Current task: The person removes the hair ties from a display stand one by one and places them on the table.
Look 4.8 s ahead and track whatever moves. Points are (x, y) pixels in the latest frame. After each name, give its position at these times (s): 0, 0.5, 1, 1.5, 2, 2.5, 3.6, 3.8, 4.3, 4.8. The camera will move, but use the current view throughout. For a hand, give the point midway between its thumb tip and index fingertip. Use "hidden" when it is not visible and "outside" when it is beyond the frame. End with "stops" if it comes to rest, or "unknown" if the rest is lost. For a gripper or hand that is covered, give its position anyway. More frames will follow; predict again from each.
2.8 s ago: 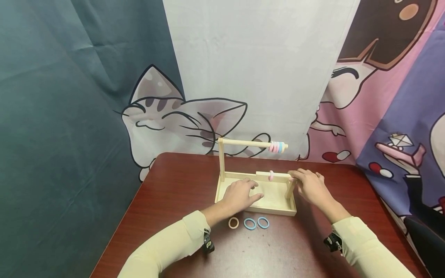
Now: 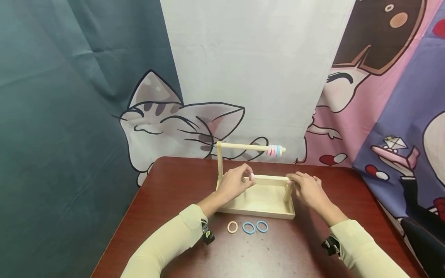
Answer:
pink hair tie: (252, 178) (250, 183) (253, 194) (262, 202) (271, 212) (278, 222) (275, 228) stops
left hand: (253, 179) (253, 185) (257, 195) (265, 203) (272, 215) (275, 225) (272, 232) (273, 233) (277, 215) (255, 182)

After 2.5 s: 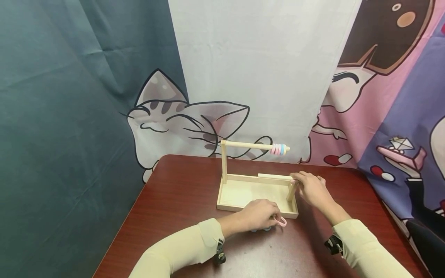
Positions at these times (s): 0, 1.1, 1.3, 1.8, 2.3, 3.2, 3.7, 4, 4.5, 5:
left hand: (278, 224) (275, 231) (276, 231) (281, 213) (259, 181) (221, 149) (226, 140) stops
right hand: (293, 180) (293, 180) (293, 180) (293, 179) (295, 180) (293, 179) (291, 166) (290, 154) (284, 151) (286, 151)

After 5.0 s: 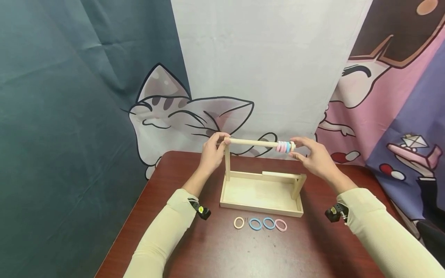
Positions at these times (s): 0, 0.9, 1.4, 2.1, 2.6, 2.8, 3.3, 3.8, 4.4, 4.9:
cream hair tie: (292, 147) (306, 158) (310, 177) (306, 199) (297, 217) (295, 219) (294, 226) stops
right hand: (291, 149) (304, 160) (307, 181) (305, 202) (296, 221) (294, 223) (293, 230) (292, 228) (305, 196) (302, 166)

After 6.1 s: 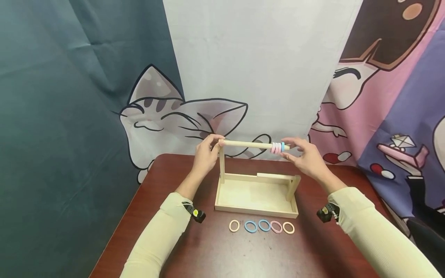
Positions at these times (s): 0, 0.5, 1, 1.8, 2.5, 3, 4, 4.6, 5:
blue hair tie: (283, 148) (286, 147) (295, 151) (302, 170) (299, 186) (282, 198) (246, 228) (239, 236) (236, 240)
right hand: (283, 149) (287, 149) (293, 152) (301, 171) (296, 187) (279, 200) (243, 231) (236, 240) (232, 244)

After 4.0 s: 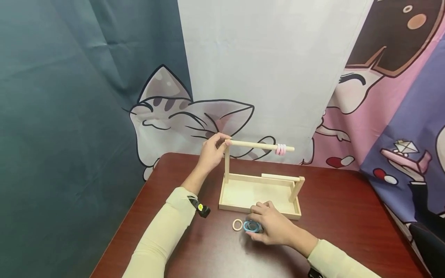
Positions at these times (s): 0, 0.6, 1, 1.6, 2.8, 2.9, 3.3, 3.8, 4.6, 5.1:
blue hair tie: (250, 226) (243, 234) (240, 238) (238, 242) stops
right hand: (247, 229) (240, 237) (236, 242) (233, 245) (259, 206) (265, 199) (286, 175) (291, 156) (283, 152) (285, 152)

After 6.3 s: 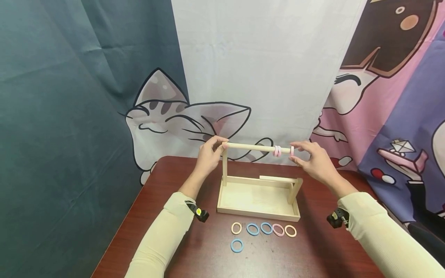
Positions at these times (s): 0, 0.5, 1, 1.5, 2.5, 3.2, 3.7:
pink hair tie: (292, 152) (296, 153) (300, 158) (301, 167) (293, 183) (284, 193) (277, 202)
right hand: (290, 153) (294, 155) (299, 158) (298, 169) (289, 184) (280, 195) (274, 205)

